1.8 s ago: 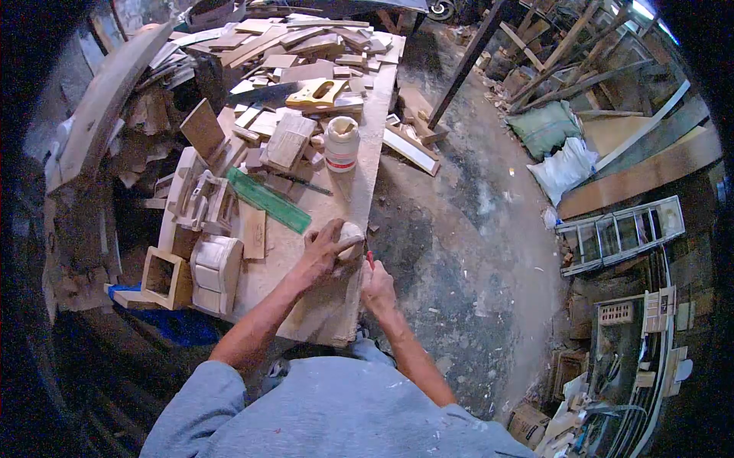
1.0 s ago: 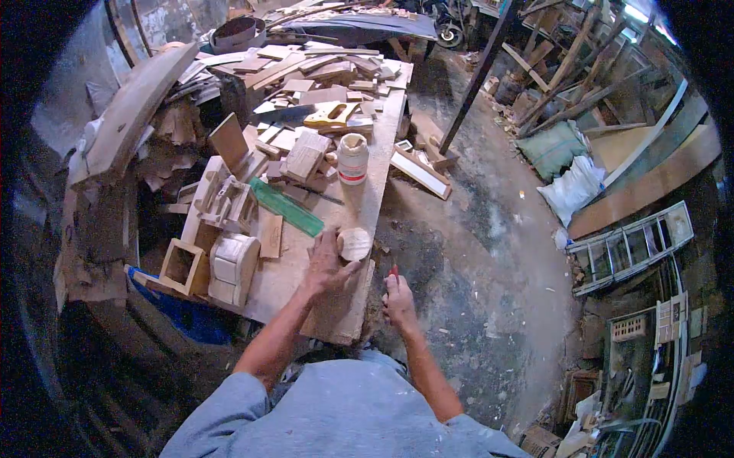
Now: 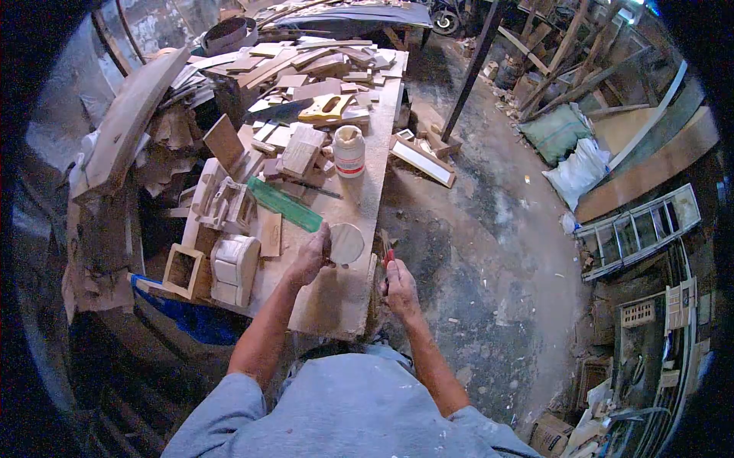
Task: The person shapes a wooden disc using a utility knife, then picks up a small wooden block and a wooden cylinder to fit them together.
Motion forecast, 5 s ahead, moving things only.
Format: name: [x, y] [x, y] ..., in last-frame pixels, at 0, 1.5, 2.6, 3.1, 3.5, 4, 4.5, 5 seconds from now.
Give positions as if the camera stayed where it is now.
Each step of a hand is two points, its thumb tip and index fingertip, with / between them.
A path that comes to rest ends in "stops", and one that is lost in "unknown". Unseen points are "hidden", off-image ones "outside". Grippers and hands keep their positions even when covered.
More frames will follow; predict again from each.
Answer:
round wooden disc: [345, 244] [357, 266] [329, 328] stops
red utility knife: [389, 256] [378, 281] [344, 346] [347, 341] [353, 354] [342, 352] [353, 352] [344, 353]
left hand: [326, 223]/[334, 245] [358, 284]/[352, 248] [333, 345]/[330, 311] [330, 347]/[330, 314] [332, 342]/[329, 309] stops
right hand: [391, 262]/[384, 265] [376, 288]/[377, 290] [338, 352]/[343, 355] [340, 345]/[347, 347] [345, 358]/[349, 356] [334, 356]/[338, 356] [346, 356]/[342, 360] [335, 356]/[339, 356]

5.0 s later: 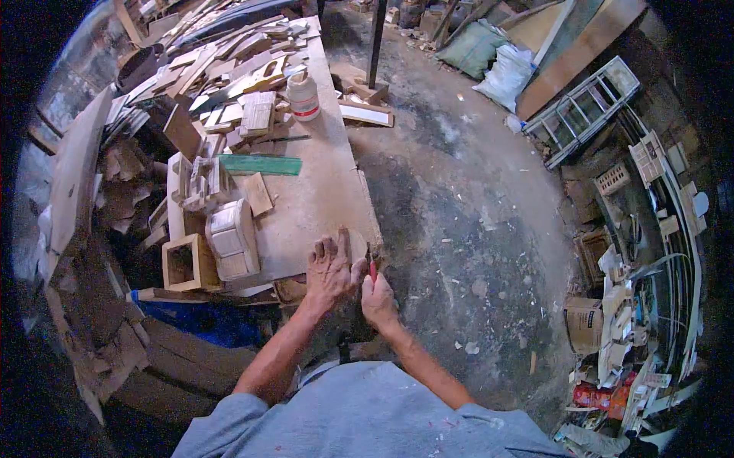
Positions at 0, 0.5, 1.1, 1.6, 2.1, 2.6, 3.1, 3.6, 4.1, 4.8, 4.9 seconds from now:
round wooden disc: [352, 245] [351, 244] [350, 245] [335, 247] stops
red utility knife: [373, 270] [390, 265] [370, 266] [376, 266] [355, 268] [365, 267] [357, 266] [361, 269] [361, 260] [357, 270] [357, 269]
left hand: [358, 261]/[340, 229] [363, 258]/[333, 229] [357, 263]/[348, 229] [343, 264]/[325, 236] [342, 264]/[329, 234] [344, 265]/[328, 237] [347, 265]/[324, 236] [347, 267]/[327, 237] [348, 270]/[328, 238] stops
right hand: [367, 275]/[369, 278] [384, 271]/[379, 281] [362, 274]/[369, 273] [372, 271]/[371, 280] [349, 272]/[354, 276] [358, 276]/[358, 280] [351, 271]/[356, 276] [356, 274]/[357, 279] [356, 265]/[361, 269] [352, 276]/[356, 281] [351, 278]/[356, 281]

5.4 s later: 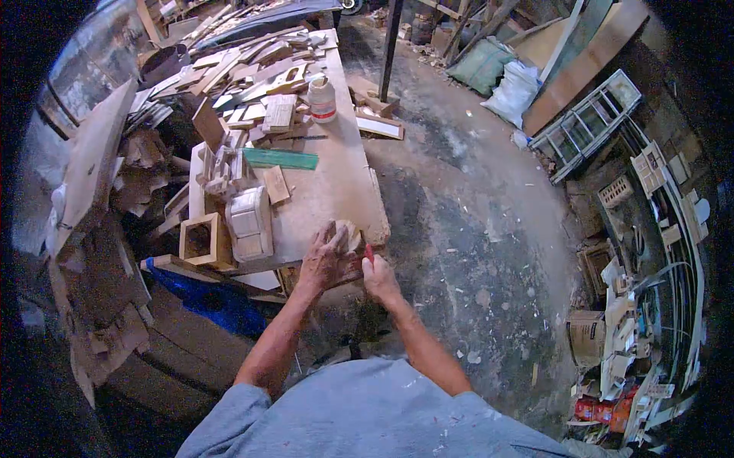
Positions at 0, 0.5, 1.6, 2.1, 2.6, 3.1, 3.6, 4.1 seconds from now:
left hand: [352, 258]/[342, 228] [351, 254]/[338, 230] [345, 255]/[326, 233] [341, 255]/[325, 230] [342, 260]/[324, 239] stops
right hand: [367, 257]/[371, 263] [366, 255]/[367, 264] [365, 257]/[368, 265] [351, 263]/[354, 269] [355, 266]/[358, 273] [352, 263]/[359, 268] [351, 262]/[356, 267] [359, 265]/[359, 270]

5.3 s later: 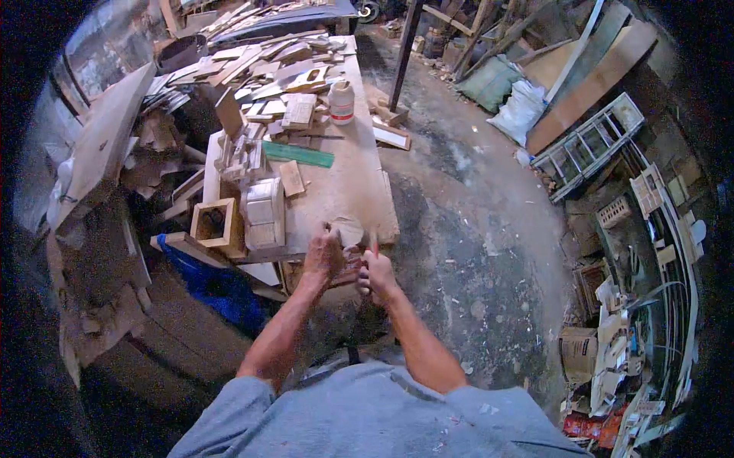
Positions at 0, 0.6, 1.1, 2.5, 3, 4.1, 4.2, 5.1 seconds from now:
red utility knife: [373, 246] [367, 249] [396, 261] [365, 251] [378, 255] [366, 250] stops
left hand: [348, 246]/[335, 240] [349, 249]/[335, 233] [354, 245]/[333, 216] [341, 230]/[337, 220] [337, 227]/[332, 222] [338, 231]/[337, 219] [337, 233]/[339, 220] [337, 237]/[340, 218]
right hand: [366, 255]/[366, 264] [360, 258]/[361, 265] [389, 267]/[389, 275] [361, 257]/[364, 263] [372, 260]/[374, 267] [362, 254]/[366, 261] stops

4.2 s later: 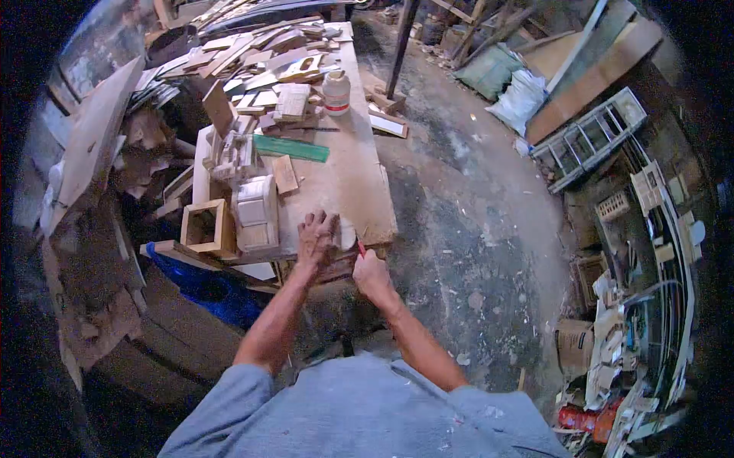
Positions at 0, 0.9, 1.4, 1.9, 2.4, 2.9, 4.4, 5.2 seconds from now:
round wooden disc: [341, 234] [344, 234] [345, 233] [340, 227] [334, 229] [337, 227] [357, 192] [364, 174]
red utility knife: [361, 248] [366, 246] [363, 247] [390, 244] [366, 251] [356, 243] [399, 183] [385, 149]
left hand: [333, 233]/[335, 218] [333, 236]/[336, 216] [339, 230]/[338, 216] [339, 241]/[341, 219] [327, 224]/[330, 206] [326, 227]/[330, 212] [334, 185]/[360, 179] [343, 166]/[349, 171]
right hand: [359, 255]/[364, 260] [361, 255]/[363, 261] [353, 256]/[360, 259] [384, 250]/[382, 259] [361, 255]/[363, 262] [354, 250]/[360, 256] [389, 189]/[385, 192] [376, 155]/[373, 164]

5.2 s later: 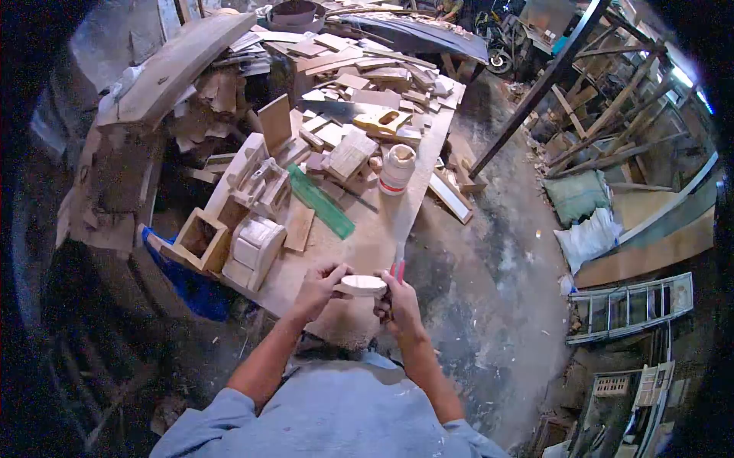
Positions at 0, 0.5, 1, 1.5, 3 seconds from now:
round wooden disc: [362, 285] [342, 290] [330, 263] stops
red utility knife: [399, 270] [365, 272] [380, 259] [366, 257] [350, 232]
left hand: [347, 265]/[354, 270] [346, 279]/[346, 280] [289, 291]/[285, 293] [341, 280]/[318, 249] [250, 282]/[241, 279]
right hand: [385, 273]/[379, 279] [351, 272]/[348, 279] [362, 262]/[368, 265] [365, 267]/[377, 247] [349, 251]/[347, 240]

